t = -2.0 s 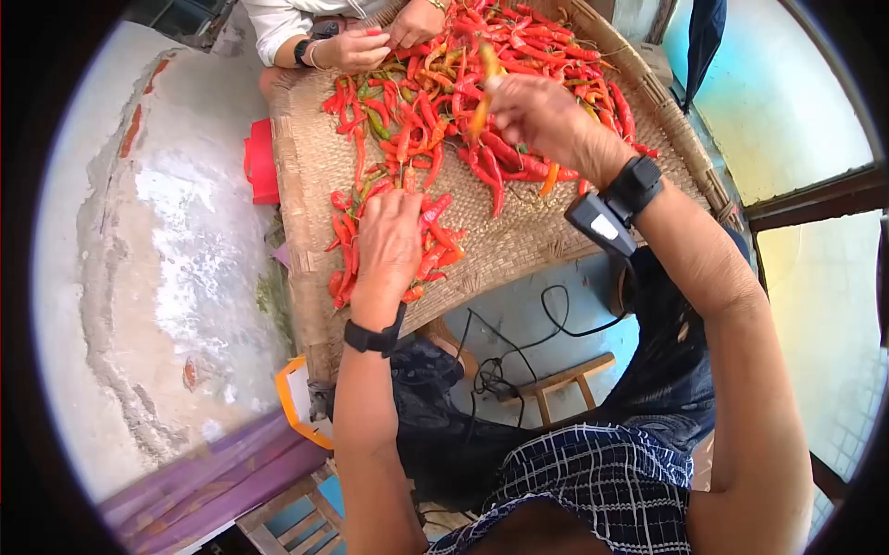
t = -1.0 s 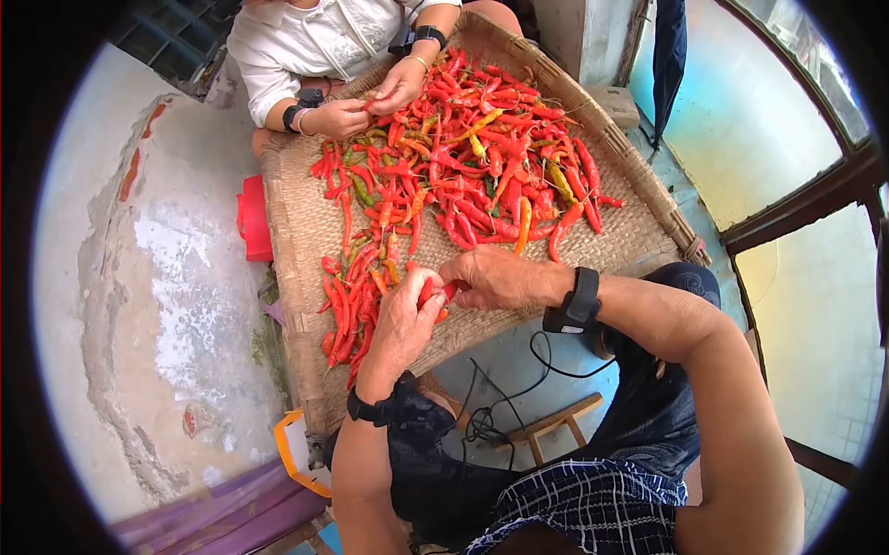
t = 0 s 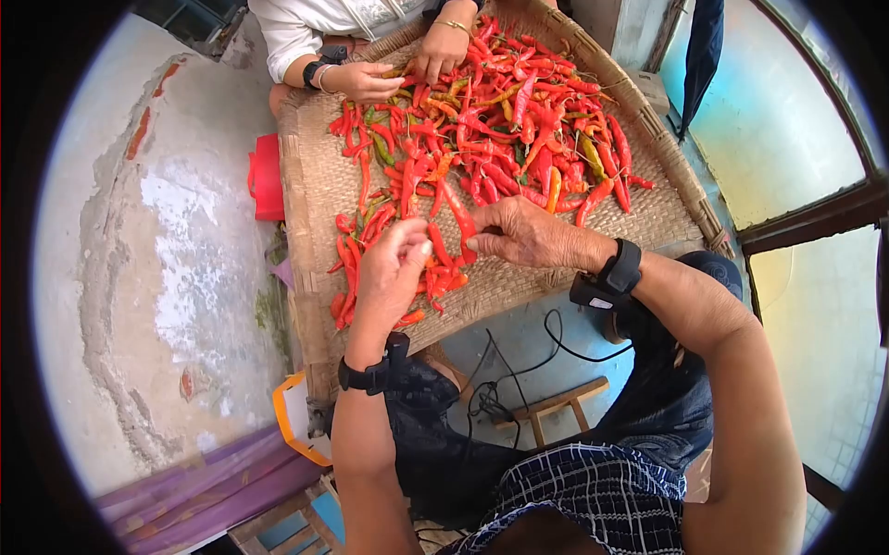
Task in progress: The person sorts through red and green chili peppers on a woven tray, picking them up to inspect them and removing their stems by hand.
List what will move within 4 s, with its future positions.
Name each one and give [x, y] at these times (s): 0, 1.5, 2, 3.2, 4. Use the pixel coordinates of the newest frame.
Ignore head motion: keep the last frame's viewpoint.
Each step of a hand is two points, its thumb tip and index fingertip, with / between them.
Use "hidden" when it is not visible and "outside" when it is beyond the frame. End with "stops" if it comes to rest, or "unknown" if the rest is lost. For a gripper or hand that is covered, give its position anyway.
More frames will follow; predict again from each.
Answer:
small orange chili pepper: hidden hidden [483, 277] [454, 225] hidden
left hand: [432, 244]/[428, 224] [435, 254]/[429, 227] [477, 265]/[473, 244] [451, 234]/[446, 221] [470, 267]/[466, 257]
right hand: [469, 249]/[477, 245] [469, 207]/[467, 200] [461, 239]/[473, 253] [452, 259]/[451, 230] [499, 194]/[488, 179]

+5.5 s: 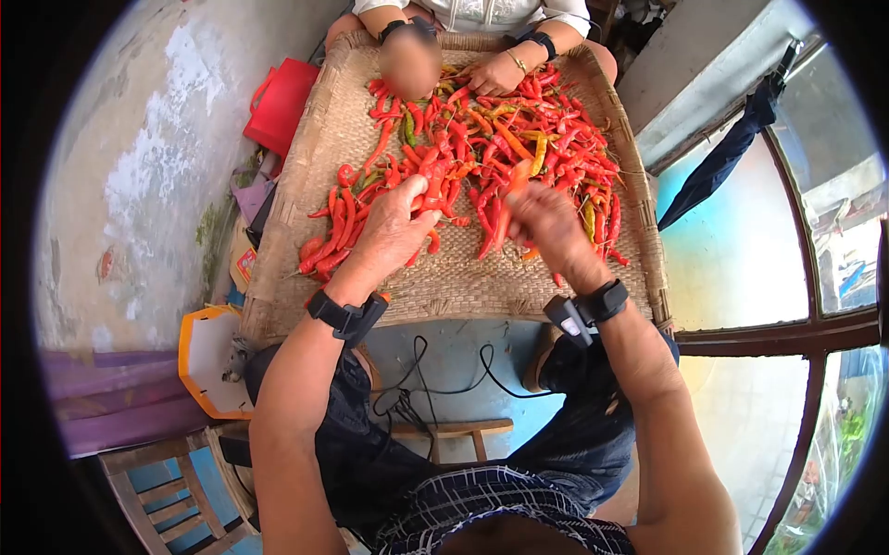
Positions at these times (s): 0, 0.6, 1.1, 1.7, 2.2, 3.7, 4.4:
handful of red chili peppers: [432, 185] [418, 175] [435, 179] [408, 181] [440, 193] hidden hidden
long red chili pepper: hidden [452, 238] [452, 238] [452, 238] [483, 250] hidden hidden
left hand: [434, 215]/[432, 198] [427, 194]/[424, 186] [441, 200]/[438, 189] [423, 193]/[421, 180] [456, 210]/[454, 198] [436, 238]/[442, 200] [438, 261]/[441, 246]
right hand: [510, 198]/[507, 205] [471, 262]/[471, 261] [477, 228]/[480, 192] [547, 164]/[536, 175] [452, 262]/[453, 272] [498, 211]/[490, 207] [487, 250]/[480, 244]

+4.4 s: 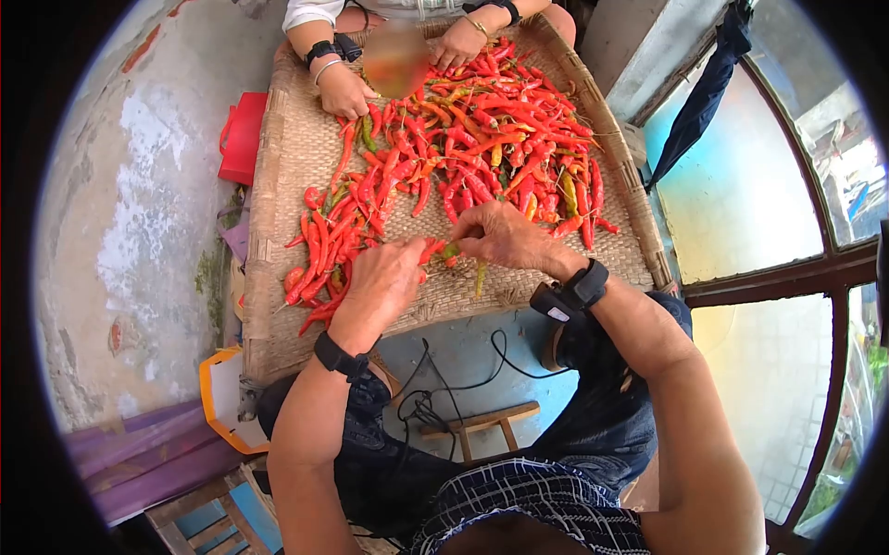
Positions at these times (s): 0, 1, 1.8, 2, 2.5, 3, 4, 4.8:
left hand: [415, 267]/[415, 251] [402, 215]/[413, 218] [403, 243]/[400, 218] [408, 264]/[408, 235] [419, 261]/[417, 251] [411, 233]/[401, 237] [386, 243]/[361, 214] [383, 245]/[390, 230]
right hand: [462, 245]/[455, 240] [456, 247]/[466, 251] [456, 239]/[465, 249] [520, 120]/[502, 124] [459, 260]/[452, 237] [490, 185]/[487, 191] [332, 213]/[353, 186] [455, 242]/[446, 220]

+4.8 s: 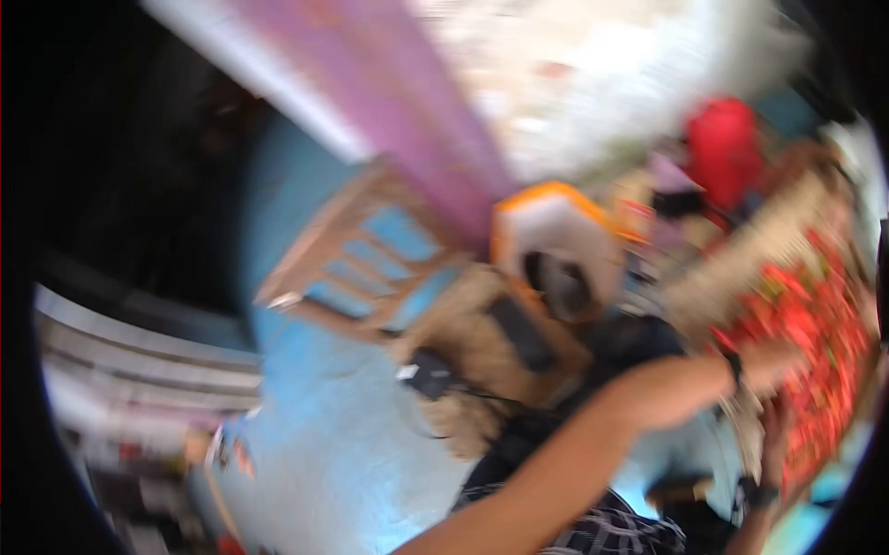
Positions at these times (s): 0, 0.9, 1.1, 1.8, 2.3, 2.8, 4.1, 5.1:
handful of red and yellow chili peppers: hidden [805, 339] [825, 315] [814, 353] [805, 324] [808, 337] [806, 330] [810, 343]
left hand: [791, 374]/[796, 372] [798, 349]/[807, 338] [820, 321]/[827, 295] [808, 363]/[816, 341] [803, 331]/[811, 308] [804, 346]/[810, 325] [806, 341]/[809, 328] [808, 344]/[807, 340]
right hand: [776, 405]/[781, 386] [788, 392]/[795, 368] [791, 373]/[809, 344] [792, 383]/[789, 367] [799, 381]/[797, 371] [831, 382]/[842, 375] [799, 410]/[796, 408] [849, 406]/[844, 395]

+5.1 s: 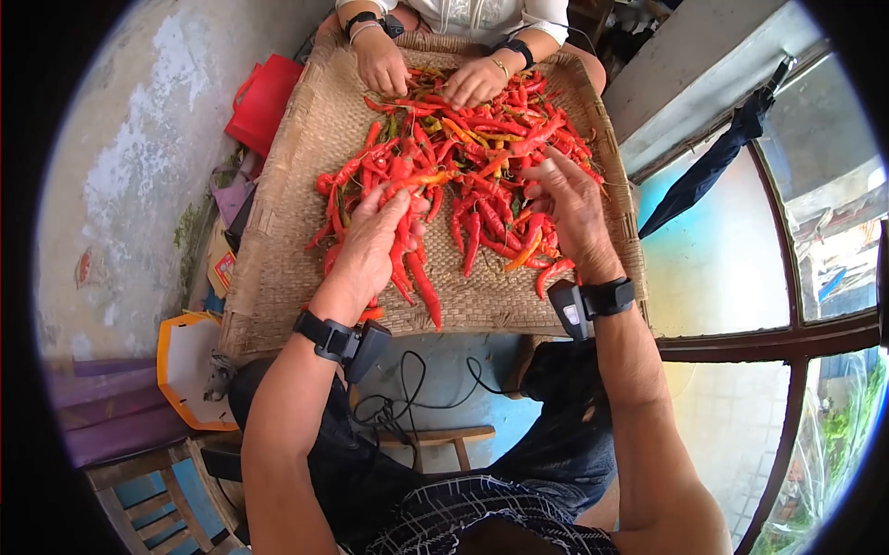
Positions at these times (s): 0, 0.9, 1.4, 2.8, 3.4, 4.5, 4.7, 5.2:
red chili pepper: hidden [447, 219] [461, 243] hidden hidden hidden hidden hidden
thin red chili pepper: hidden hidden hidden [440, 264] [435, 233] hidden hidden hidden
small bunch of red chili peppers: hidden hidden hidden hidden hidden [387, 266] [422, 243] [423, 226]
left hand: [401, 190]/[408, 183] [440, 236]/[445, 233] [441, 244]/[451, 235] [421, 264]/[428, 255] [414, 243]/[417, 237] [372, 285]/[383, 260] [412, 263]/[414, 237] [429, 247]/[428, 236]
right hand: [547, 157]/[533, 155] [564, 152]/[565, 147] [489, 237]/[488, 239] [441, 274]/[446, 264] [481, 224]/[475, 214] [457, 261]/[449, 250] [449, 267]/[445, 254] [454, 252]/[459, 253]

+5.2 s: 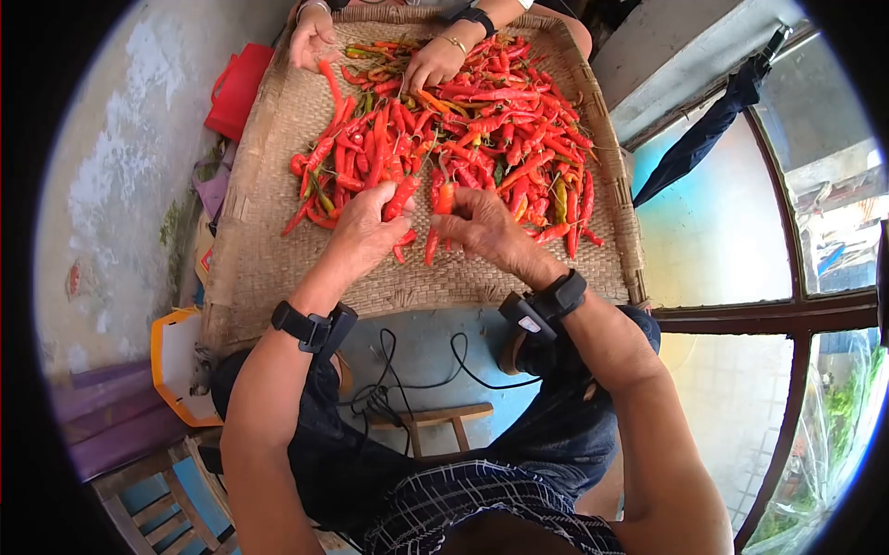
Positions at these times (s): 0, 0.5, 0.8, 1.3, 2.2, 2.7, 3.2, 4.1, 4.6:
small bunch of red chili peppers: [399, 198] [396, 181] [390, 187] [414, 201] [411, 199] [432, 205] hidden hidden hidden
tapered red chili pepper: hidden [419, 220] [448, 219] hidden hidden hidden hidden hidden hidden
bright red chili pepper: hidden hidden hidden hidden hidden hidden hidden [423, 207] [450, 196]
left hand: [405, 220]/[404, 209] [416, 201]/[416, 191] [415, 202]/[418, 191] [422, 212]/[413, 168] [418, 202]/[422, 206] [429, 210]/[441, 209] [327, 183]/[302, 150] [416, 219]/[417, 192] [397, 193]/[400, 171]
right hand: [432, 223]/[437, 225] [446, 195]/[437, 202] [462, 187]/[461, 173] [431, 211]/[434, 194] [455, 192]/[455, 196] [419, 237]/[421, 246] [496, 155]/[485, 169] [429, 245]/[425, 210] [433, 220]/[433, 202]

